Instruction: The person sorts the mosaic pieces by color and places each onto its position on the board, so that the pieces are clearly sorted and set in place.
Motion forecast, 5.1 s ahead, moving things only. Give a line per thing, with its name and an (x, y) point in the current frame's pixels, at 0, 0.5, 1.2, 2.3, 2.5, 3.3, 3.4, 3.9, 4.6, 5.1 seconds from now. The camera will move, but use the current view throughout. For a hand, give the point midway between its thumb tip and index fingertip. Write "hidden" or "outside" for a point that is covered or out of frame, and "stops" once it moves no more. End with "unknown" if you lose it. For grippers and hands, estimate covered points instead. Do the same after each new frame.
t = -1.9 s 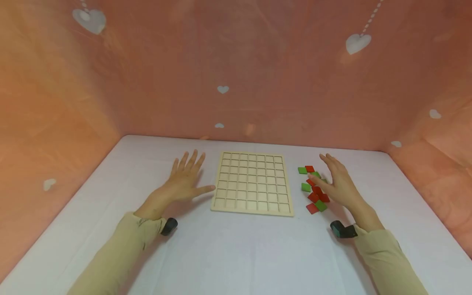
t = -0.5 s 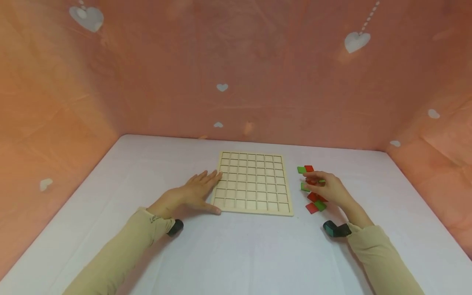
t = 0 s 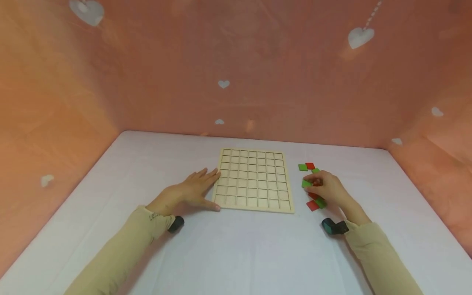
green square mosaic tile: (307, 184) (306, 184) (297, 173) (271, 166) (267, 165) (249, 164) (247, 164) (234, 163) (226, 162) (226, 164)
right hand: (302, 185) (301, 183) (293, 174) (265, 166) (261, 165) (244, 164) (242, 164) (229, 162) (220, 163) (219, 165)

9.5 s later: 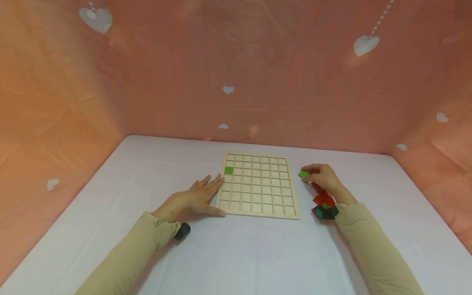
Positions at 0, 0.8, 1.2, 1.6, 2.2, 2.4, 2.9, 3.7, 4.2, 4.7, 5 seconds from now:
green square mosaic tile: (303, 175) (286, 168) (272, 167) (259, 166) (248, 167) (244, 168) (238, 171) stops
right hand: (300, 173) (282, 167) (267, 166) (254, 165) (243, 166) (239, 167) (234, 170) (236, 170) (238, 170) (248, 167) (256, 167)

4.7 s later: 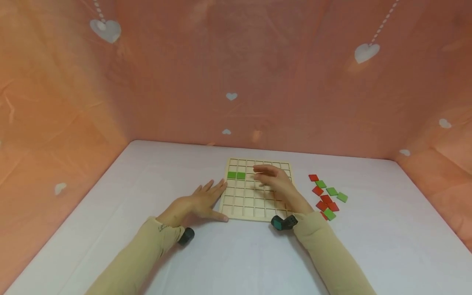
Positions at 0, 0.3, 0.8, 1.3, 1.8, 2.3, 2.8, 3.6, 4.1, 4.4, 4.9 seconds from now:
green square mosaic tile: (332, 191) (332, 191) (332, 191) (332, 191) (332, 191) (332, 191) (332, 191) (327, 189) (320, 184) (314, 180) (301, 176)
right hand: (251, 172) (259, 172) (276, 172) (292, 173) (306, 174) (320, 176) (329, 182) (326, 191) (317, 185) (312, 182) (298, 177)

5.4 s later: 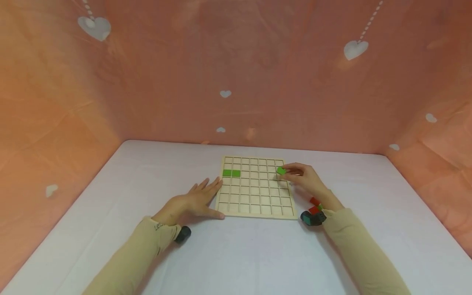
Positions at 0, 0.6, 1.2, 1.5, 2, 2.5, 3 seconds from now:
green square mosaic tile: (281, 171) (269, 170) (256, 170) (250, 171) (246, 172) stops
right hand: (279, 173) (267, 171) (253, 171) (249, 171) stops

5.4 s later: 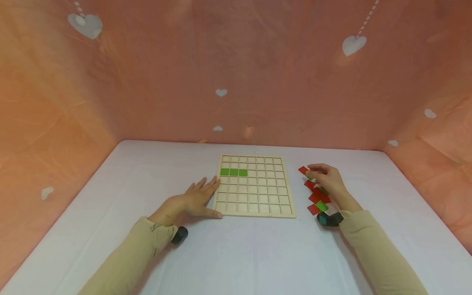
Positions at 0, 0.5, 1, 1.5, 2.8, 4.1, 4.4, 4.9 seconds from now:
green square mosaic tile: (310, 175) (309, 176) (310, 174) (309, 174) (301, 171) (284, 169) (278, 169) (268, 168)
right hand: (305, 170) (308, 172) (307, 173) (307, 173) (297, 171) (280, 169) (274, 169) (264, 168)

